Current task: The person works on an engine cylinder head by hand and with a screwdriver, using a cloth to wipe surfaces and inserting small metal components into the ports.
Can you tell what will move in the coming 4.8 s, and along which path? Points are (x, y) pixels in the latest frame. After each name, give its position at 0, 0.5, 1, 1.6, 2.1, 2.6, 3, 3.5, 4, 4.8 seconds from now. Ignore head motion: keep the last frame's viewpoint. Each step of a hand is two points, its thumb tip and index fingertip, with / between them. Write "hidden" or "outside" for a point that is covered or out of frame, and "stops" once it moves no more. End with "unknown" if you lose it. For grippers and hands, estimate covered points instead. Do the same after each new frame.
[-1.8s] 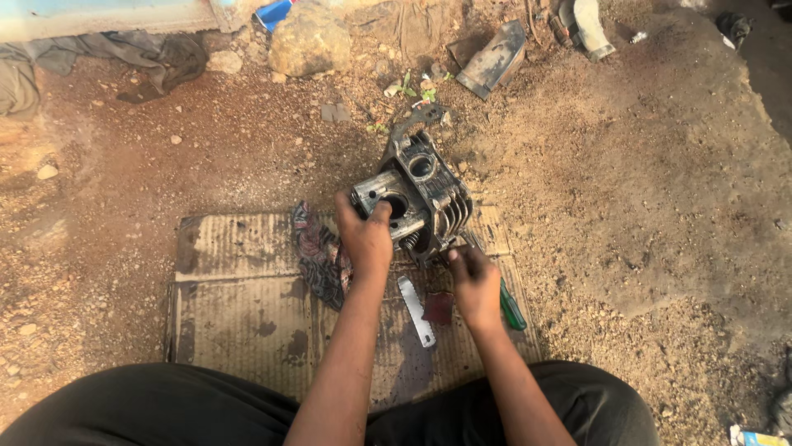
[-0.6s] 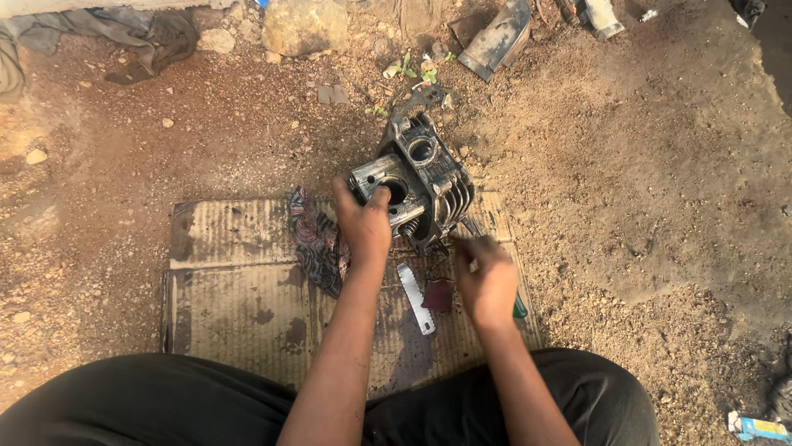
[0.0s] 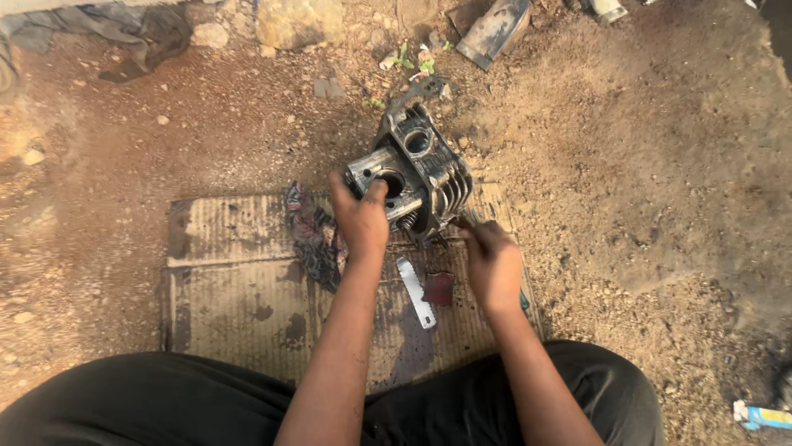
right hand: (467, 231)/(464, 224) (457, 237)/(447, 232) (456, 254)/(444, 233) (437, 251)/(441, 234) (446, 229)/(460, 220) (453, 232)/(460, 231) (463, 229)/(467, 226) (448, 230)/(451, 226) (446, 231)/(445, 241) (454, 225)/(458, 232)

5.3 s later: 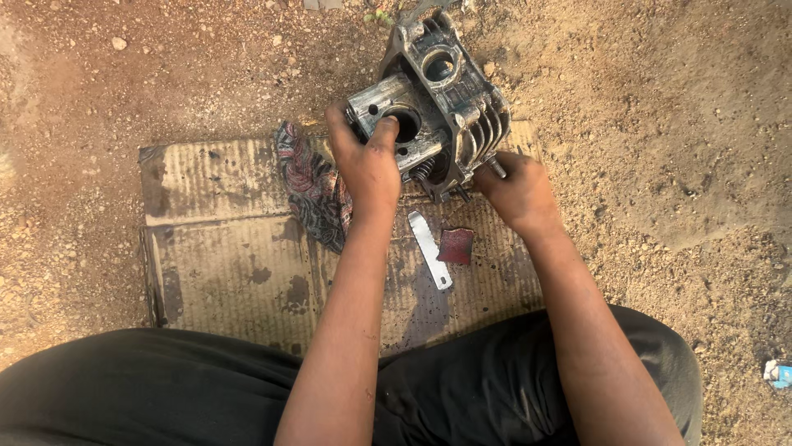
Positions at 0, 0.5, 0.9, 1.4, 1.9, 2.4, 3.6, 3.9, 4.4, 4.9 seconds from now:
right hand: (475, 172)/(482, 171) (491, 170)/(477, 179) (480, 182)/(482, 182) (476, 172)/(478, 177) (477, 173)/(475, 176) (514, 148)/(510, 157) (480, 181)/(489, 173) (477, 174)/(479, 174) (513, 175)/(500, 186) (478, 174)/(484, 171)

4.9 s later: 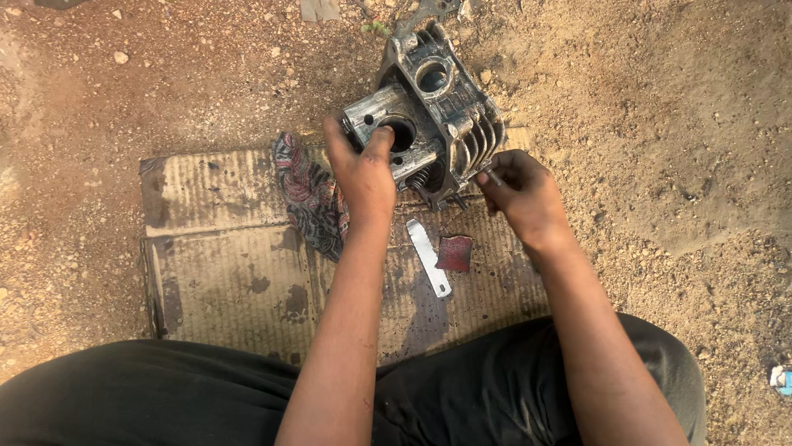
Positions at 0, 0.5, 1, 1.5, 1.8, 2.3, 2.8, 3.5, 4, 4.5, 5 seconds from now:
left hand: (385, 129)/(337, 110) (388, 129)/(336, 107) (388, 127)/(332, 108) (393, 135)/(330, 109) (387, 130)/(324, 99) (389, 132)/(357, 98) (392, 142)/(362, 108) (386, 130)/(327, 105) (389, 141)/(336, 105) (391, 130)/(330, 103) (391, 141)/(355, 103)
right hand: (478, 181)/(484, 178) (479, 179)/(483, 155) (477, 174)/(474, 146) (487, 169)/(484, 146) (484, 169)/(489, 156) (482, 166)/(492, 159) (528, 166)/(539, 167) (497, 175)/(498, 176) (478, 175)/(488, 166) stops

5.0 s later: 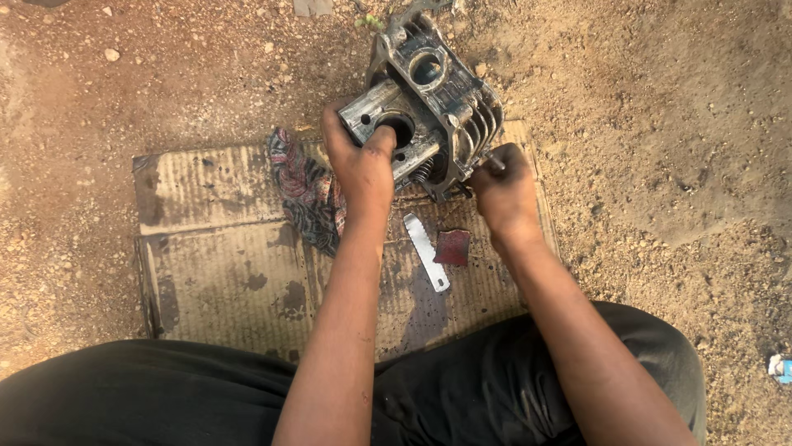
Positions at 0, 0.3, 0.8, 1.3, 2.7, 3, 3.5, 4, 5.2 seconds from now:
dirty patterned cloth rag: (306, 192) (306, 192) (306, 192) (306, 192) (591, 193) (558, 226) (548, 234) (514, 228) (485, 224)
left hand: (387, 139)/(350, 102) (385, 138)/(343, 103) (383, 136)/(350, 102) (367, 108)/(307, 78) (349, 162)/(328, 147) (400, 117)/(347, 51) (385, 130)/(355, 76) (373, 125)/(364, 73) (374, 123)/(362, 69)
right hand: (477, 172)/(488, 164) (495, 187)/(509, 179) (490, 227)/(500, 207) (441, 268)/(442, 235) (697, 161)/(681, 160) (519, 165)/(510, 165) (471, 165)/(482, 158) (459, 167)/(470, 159) (446, 164)/(474, 153)

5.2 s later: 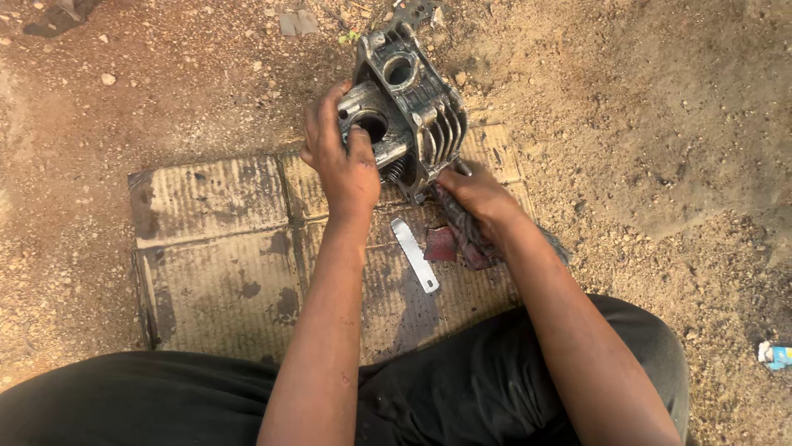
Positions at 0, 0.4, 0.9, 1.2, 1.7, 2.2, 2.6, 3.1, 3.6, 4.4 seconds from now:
dirty patterned cloth rag: (473, 229) (472, 226) (468, 215) (461, 217) (478, 233) (447, 306) (421, 314) stops
green-handled screwdriver: (509, 230) (509, 230) (509, 230) (509, 230) (509, 230) (509, 230) (509, 230) (509, 230) (509, 221) (480, 255)
left hand: (360, 136)/(346, 86) (361, 138)/(347, 87) (332, 133)/(333, 85) (343, 143)/(333, 86) (340, 135)/(330, 87) (338, 134)/(325, 89) (341, 132)/(330, 88) (340, 132)/(329, 90) (340, 136)/(329, 90) (347, 130)/(327, 93)
right hand: (432, 173)/(461, 161) (438, 180)/(445, 155) (463, 160)/(461, 162) (451, 172)/(459, 175) (464, 171)/(467, 169) (506, 304)/(481, 298) (410, 264)/(428, 248) (423, 311)/(412, 286) (522, 245)/(529, 232) (478, 272)/(497, 255)

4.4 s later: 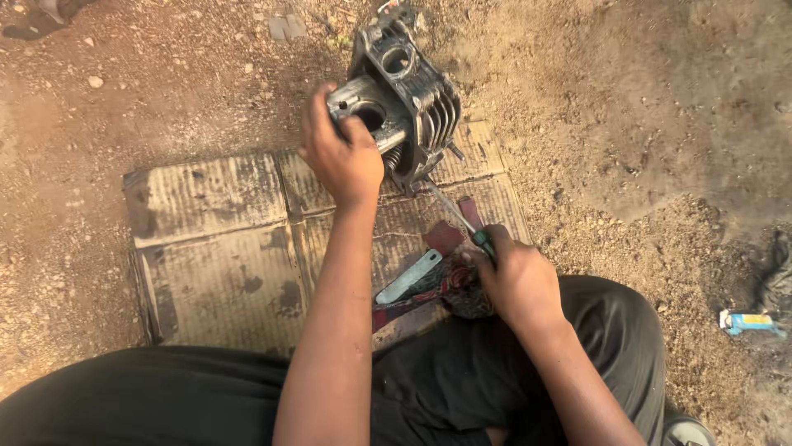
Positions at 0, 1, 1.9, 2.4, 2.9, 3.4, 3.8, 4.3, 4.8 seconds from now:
finned metal engine cylinder head: (395, 103) (392, 107) (390, 104) (400, 87) (372, 114) (389, 104) (392, 101) (389, 99) (392, 105)
green-handled screwdriver: (478, 237) (455, 242) (452, 243) (443, 230) (456, 239) (468, 233) (449, 221) (453, 219) (453, 229)
left hand: (348, 124)/(328, 88) (351, 136)/(333, 87) (352, 132)/(328, 86) (367, 118)/(337, 74) (344, 145)/(307, 108) (358, 119)/(291, 86) (352, 108)/(326, 90) (354, 118)/(314, 92) (355, 119)/(313, 96)
right hand: (475, 254)/(491, 238) (443, 248)/(464, 252) (446, 248)/(469, 246) (432, 232)/(449, 240) (451, 242)/(467, 247) (465, 236)/(464, 206) (454, 244)/(454, 219) (458, 237)/(455, 212) (455, 244)/(453, 217)

